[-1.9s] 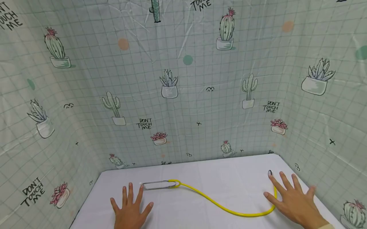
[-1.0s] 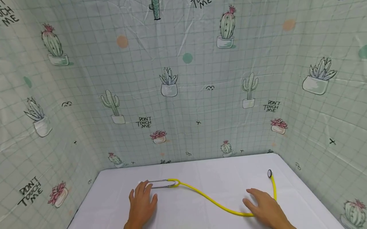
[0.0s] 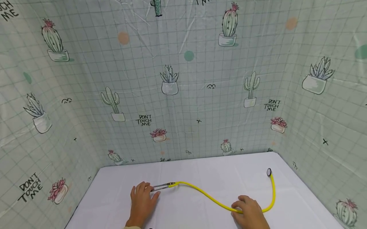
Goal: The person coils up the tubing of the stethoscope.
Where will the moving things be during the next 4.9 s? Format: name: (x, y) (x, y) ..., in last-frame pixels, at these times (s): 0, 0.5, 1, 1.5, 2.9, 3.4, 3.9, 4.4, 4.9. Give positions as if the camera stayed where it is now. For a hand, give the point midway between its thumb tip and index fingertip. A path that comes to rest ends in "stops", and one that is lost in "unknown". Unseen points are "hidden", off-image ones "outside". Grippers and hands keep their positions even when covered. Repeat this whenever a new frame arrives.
left hand: (159, 191) (159, 202) (155, 198) (147, 196) (142, 183) (141, 189) (147, 192) (153, 192) (154, 193)

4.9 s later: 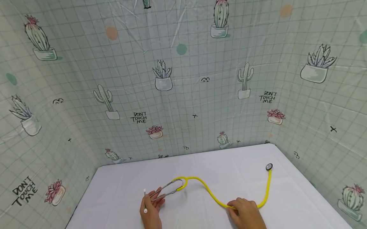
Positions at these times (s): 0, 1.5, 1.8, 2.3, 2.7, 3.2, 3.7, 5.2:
yellow stethoscope: (203, 183) (206, 172) (203, 176) (203, 182) (203, 190) (203, 195) (203, 199) (197, 183)
left hand: (152, 190) (156, 175) (161, 174) (170, 177) (174, 179) (177, 180) (179, 181) (169, 179)
right hand: (229, 207) (212, 194) (208, 196) (206, 196) (206, 190) (206, 182) (203, 181) (197, 190)

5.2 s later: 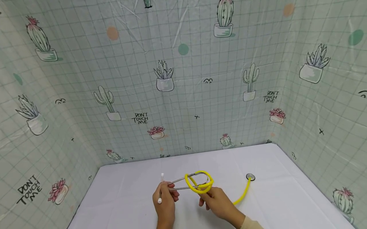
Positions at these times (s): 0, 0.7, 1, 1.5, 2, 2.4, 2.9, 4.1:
yellow stethoscope: (198, 186) (186, 177) (186, 176) (192, 180) (199, 188) (205, 204) (207, 209) (198, 191)
left hand: (170, 181) (159, 178) (159, 178) (168, 178) (180, 182) (189, 186) (193, 188) (176, 180)
right hand: (199, 192) (201, 198) (203, 196) (203, 200) (204, 193) (204, 194) (206, 196) (207, 191)

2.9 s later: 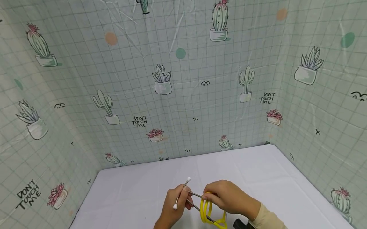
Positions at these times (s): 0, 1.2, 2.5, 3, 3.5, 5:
yellow stethoscope: (206, 210) (197, 193) (194, 183) (198, 185) (200, 190) (201, 196)
left hand: (192, 190) (176, 182) (173, 180) (179, 183) (181, 186) (195, 195)
right hand: (205, 197) (206, 193) (200, 211) (200, 211) (202, 207) (202, 201)

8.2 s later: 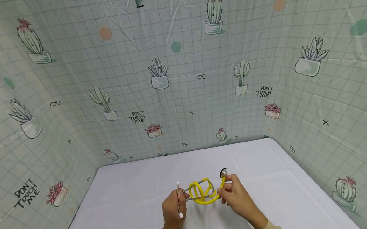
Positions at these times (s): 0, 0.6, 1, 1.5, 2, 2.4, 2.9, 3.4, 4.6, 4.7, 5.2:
left hand: (184, 190) (184, 188) (190, 191) (186, 189) (179, 187) (178, 186) (178, 185) (180, 184) (192, 191) (191, 191) (186, 188)
right hand: (220, 183) (215, 188) (215, 189) (215, 189) (218, 189) (215, 190) (215, 188) (215, 187) (222, 186) (222, 185) (223, 183)

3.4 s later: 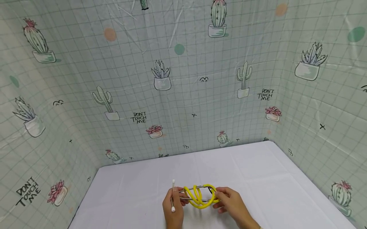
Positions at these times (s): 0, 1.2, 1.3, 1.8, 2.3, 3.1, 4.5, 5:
yellow stethoscope: (199, 197) (207, 197) (207, 196) (208, 194) (207, 192) (208, 185) stops
left hand: (181, 185) (193, 192) (192, 192) (187, 189) (188, 189) (189, 184) stops
right hand: (216, 189) (223, 188) (223, 187) (224, 185) (224, 182) stops

